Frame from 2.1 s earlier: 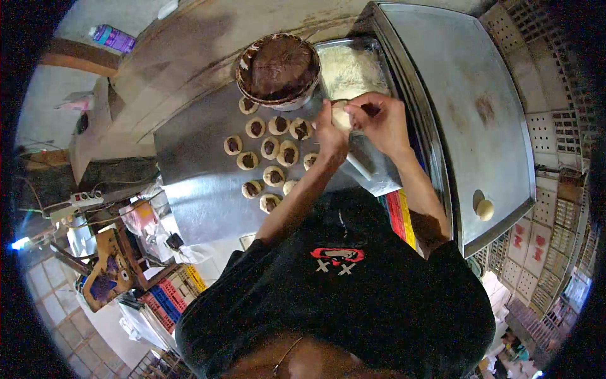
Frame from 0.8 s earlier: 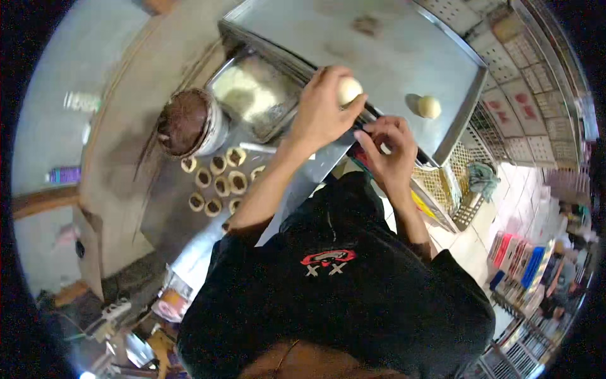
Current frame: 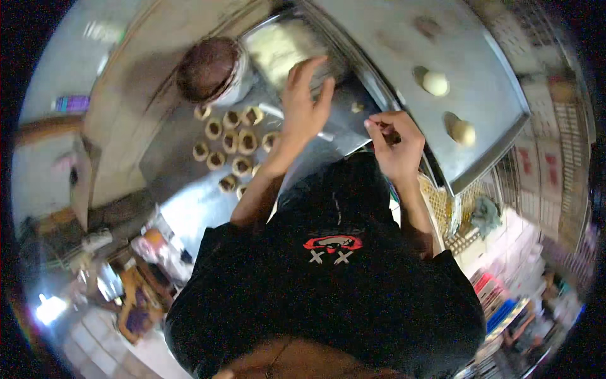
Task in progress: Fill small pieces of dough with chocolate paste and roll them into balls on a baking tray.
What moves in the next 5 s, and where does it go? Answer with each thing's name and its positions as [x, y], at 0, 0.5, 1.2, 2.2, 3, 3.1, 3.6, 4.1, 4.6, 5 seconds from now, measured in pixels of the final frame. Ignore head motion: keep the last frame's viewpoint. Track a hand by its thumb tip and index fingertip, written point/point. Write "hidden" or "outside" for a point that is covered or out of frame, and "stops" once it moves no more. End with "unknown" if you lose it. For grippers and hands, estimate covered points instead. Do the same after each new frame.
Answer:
filled dough piece: [257, 171] [257, 171] [240, 146] [276, 71] [287, 55] [281, 55] [291, 64] [280, 79] stops
left hand: [327, 86]/[321, 65] [271, 197]/[259, 186] [222, 159]/[230, 138] [275, 69]/[276, 65] [278, 56]/[282, 50] [270, 52]/[276, 46] [279, 73]/[277, 48] [273, 77]/[270, 70] [267, 77]/[270, 69] [264, 83]/[256, 60]
right hand: [371, 123]/[375, 119] [301, 77]/[300, 63] [315, 60]/[315, 56] [287, 61]/[286, 54] [290, 59]/[293, 46] [284, 63]/[285, 45] [293, 61]/[292, 51] [285, 69]/[280, 64] [281, 77]/[276, 71] [274, 80]/[266, 70]

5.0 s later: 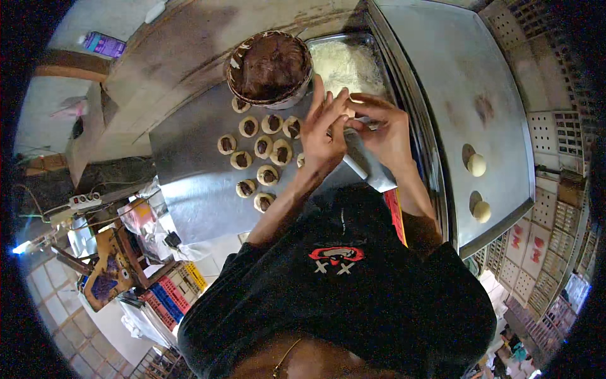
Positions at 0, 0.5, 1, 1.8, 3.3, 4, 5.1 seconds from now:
filled dough piece: [348, 112] [332, 146] [347, 176] [428, 154] [465, 125] stops
filled dough piece: [302, 160] [302, 160] [302, 160] hidden [317, 158] [333, 95] [356, 79]
left hand: [342, 116]/[347, 93] [317, 126]/[340, 133] [343, 141]/[359, 158] [441, 158]/[436, 143] [309, 168]/[304, 155] [330, 92]/[336, 90] [348, 80]/[349, 79]
right hand: [354, 119]/[351, 107] [339, 163]/[343, 157] [357, 186]/[353, 177] [427, 191]/[434, 190] [358, 92]/[360, 88] [356, 96]/[359, 89] [355, 85]/[363, 77]

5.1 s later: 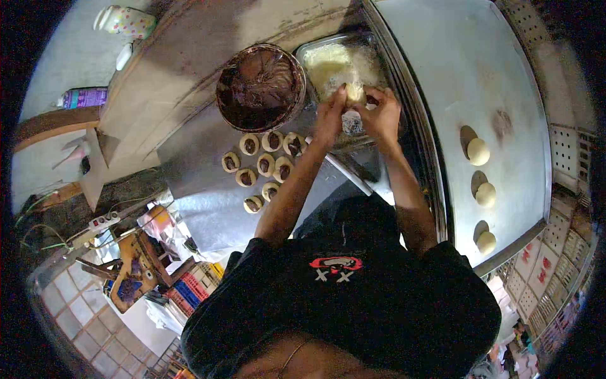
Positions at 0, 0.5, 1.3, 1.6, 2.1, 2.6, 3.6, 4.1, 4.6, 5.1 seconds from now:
filled dough piece: [354, 93] [341, 95] [338, 126] [337, 122] [349, 130] [344, 153] [465, 102] stops
filled dough piece: [272, 216] [272, 216] [272, 216] [272, 216] [272, 216] [272, 216] [272, 216] [272, 216] [273, 214] [295, 148]
left hand: [346, 94]/[349, 90] [336, 95]/[337, 90] [330, 126]/[333, 117] [327, 123]/[330, 114] [343, 135]/[342, 114] [330, 137]/[349, 152] [463, 120]/[461, 83] [267, 237]/[252, 231] [269, 220]/[267, 215] [277, 165]/[288, 141]
right hand: [354, 100]/[364, 88] [358, 112]/[360, 98] [348, 126]/[344, 120] [346, 128]/[342, 121] [352, 139]/[347, 134] [353, 177]/[351, 169] [384, 186]/[394, 188] [369, 105]/[370, 94] [357, 96]/[362, 88] [363, 92]/[365, 89]

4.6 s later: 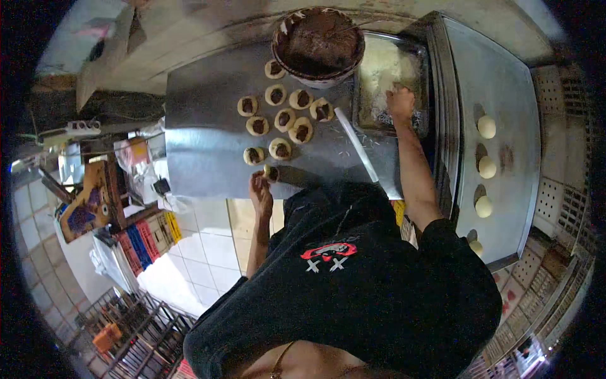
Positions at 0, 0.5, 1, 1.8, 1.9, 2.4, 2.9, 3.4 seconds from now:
filled dough piece: [270, 173] [346, 100] [380, 93] [385, 83] [392, 90] [395, 72] [394, 87] [391, 97]
left hand: [265, 178]/[263, 172] [322, 111]/[336, 96] [375, 93]/[380, 92] [378, 91]/[383, 84] [384, 90]/[389, 90] [383, 66]/[386, 63] [389, 95]/[394, 80] [387, 105]/[392, 88]
right hand: [388, 94]/[394, 89] [396, 92]/[397, 90] [389, 98]/[389, 87] [384, 96]/[391, 87] [388, 98]/[398, 88] [397, 91]/[406, 73] [399, 100]/[403, 89] [396, 108]/[400, 99]

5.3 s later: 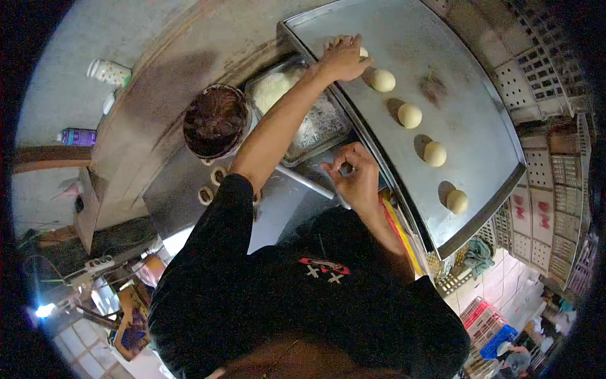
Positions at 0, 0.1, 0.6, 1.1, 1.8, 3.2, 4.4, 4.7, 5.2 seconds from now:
filled dough piece: [229, 231] [229, 231] [229, 231] [229, 229] [236, 149] [287, 128] [271, 131] [269, 148] [266, 177]
left hand: [365, 58]/[356, 37] [349, 55]/[336, 33] [241, 253]/[229, 250] [229, 235]/[225, 229] [236, 161]/[240, 136] [291, 135]/[292, 128] [272, 141]/[268, 123] [269, 151]/[266, 140] [263, 174]/[268, 168]
right hand: [328, 166]/[338, 167] [327, 165]/[336, 164] [304, 119]/[306, 103] [292, 115]/[291, 106] [305, 119]/[306, 111] [287, 132]/[290, 122] [288, 139]/[283, 127] [282, 152]/[276, 144] [277, 175]/[275, 165]

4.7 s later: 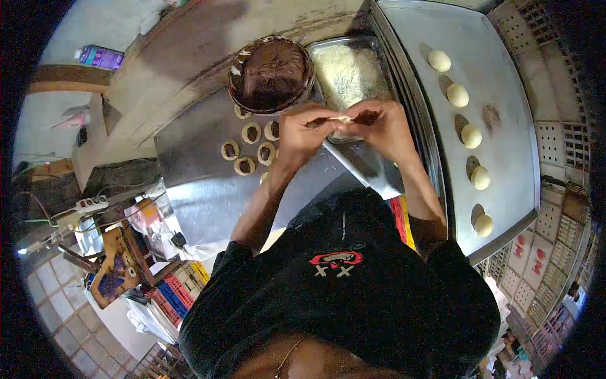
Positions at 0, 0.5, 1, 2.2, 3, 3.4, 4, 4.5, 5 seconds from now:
filled dough piece: [343, 122] [337, 149] [332, 174] [356, 207] [405, 223] [466, 227] [489, 220] [504, 214] [504, 214]
filled dough piece: [265, 178] [265, 178] [265, 178] [265, 178] [265, 178] [265, 178] [265, 178] [274, 181] [278, 159]
left hand: [339, 124]/[337, 112] [329, 148]/[340, 143] [313, 170]/[330, 153] [363, 177]/[370, 197] [418, 196]/[423, 221] [436, 231]/[440, 207] [255, 191]/[246, 182] [263, 185]/[261, 173] [266, 176]/[275, 146]
right hand: [350, 130]/[348, 119] [343, 153]/[345, 142] [343, 179]/[348, 173] [370, 222]/[368, 214] [428, 223]/[425, 218] [461, 228]/[476, 220] [504, 205]/[516, 203] [356, 115]/[362, 101] [345, 103]/[351, 93]

